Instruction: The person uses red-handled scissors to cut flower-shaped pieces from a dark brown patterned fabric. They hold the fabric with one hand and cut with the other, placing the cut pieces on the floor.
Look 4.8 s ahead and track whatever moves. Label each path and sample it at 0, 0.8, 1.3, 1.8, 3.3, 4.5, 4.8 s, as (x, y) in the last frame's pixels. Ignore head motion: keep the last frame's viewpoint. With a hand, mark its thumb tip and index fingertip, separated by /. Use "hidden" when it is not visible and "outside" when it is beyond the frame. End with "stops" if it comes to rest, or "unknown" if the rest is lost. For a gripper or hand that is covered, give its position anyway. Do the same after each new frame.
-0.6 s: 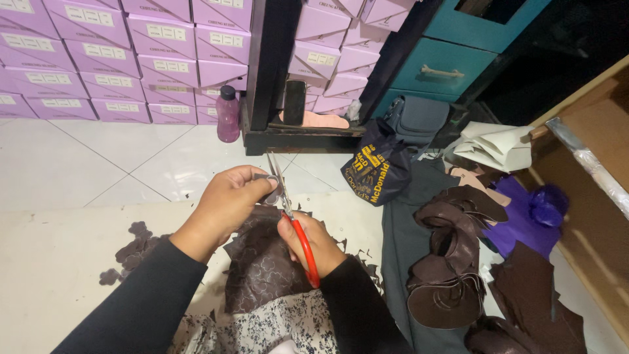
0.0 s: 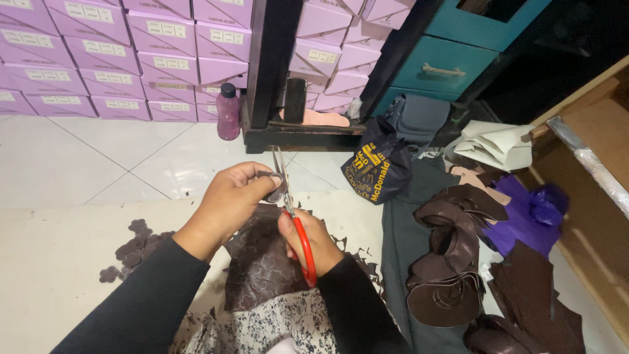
red-handled scissors: (292, 216) (293, 216) (291, 217) (292, 215) (294, 216) (314, 205) (316, 205)
small brown flower-shaped fabric piece: (271, 186) (270, 184) (270, 185) (271, 185) (269, 180) (282, 197) (289, 204)
left hand: (275, 180)/(280, 180) (272, 178)/(276, 179) (274, 180)/(278, 180) (273, 182)/(278, 182) (276, 177)/(280, 185) (284, 203)/(281, 188) (288, 210)/(284, 188)
right hand: (282, 217)/(283, 235) (283, 216)/(285, 234) (282, 217)/(283, 234) (282, 218)/(284, 235) (286, 216)/(283, 233) (297, 206)/(292, 215) (298, 208)/(294, 214)

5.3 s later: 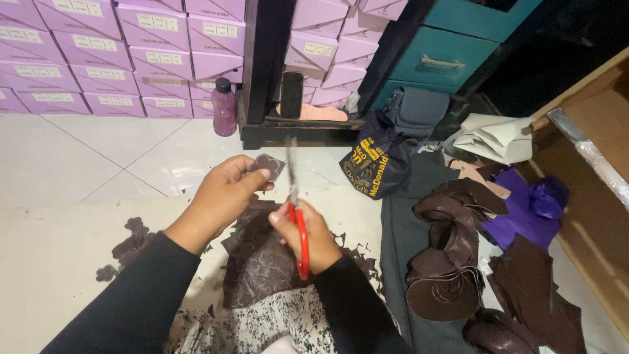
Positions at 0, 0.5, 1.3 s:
right hand: (275, 215)/(280, 218) (275, 209)/(271, 229) (276, 206)/(273, 230)

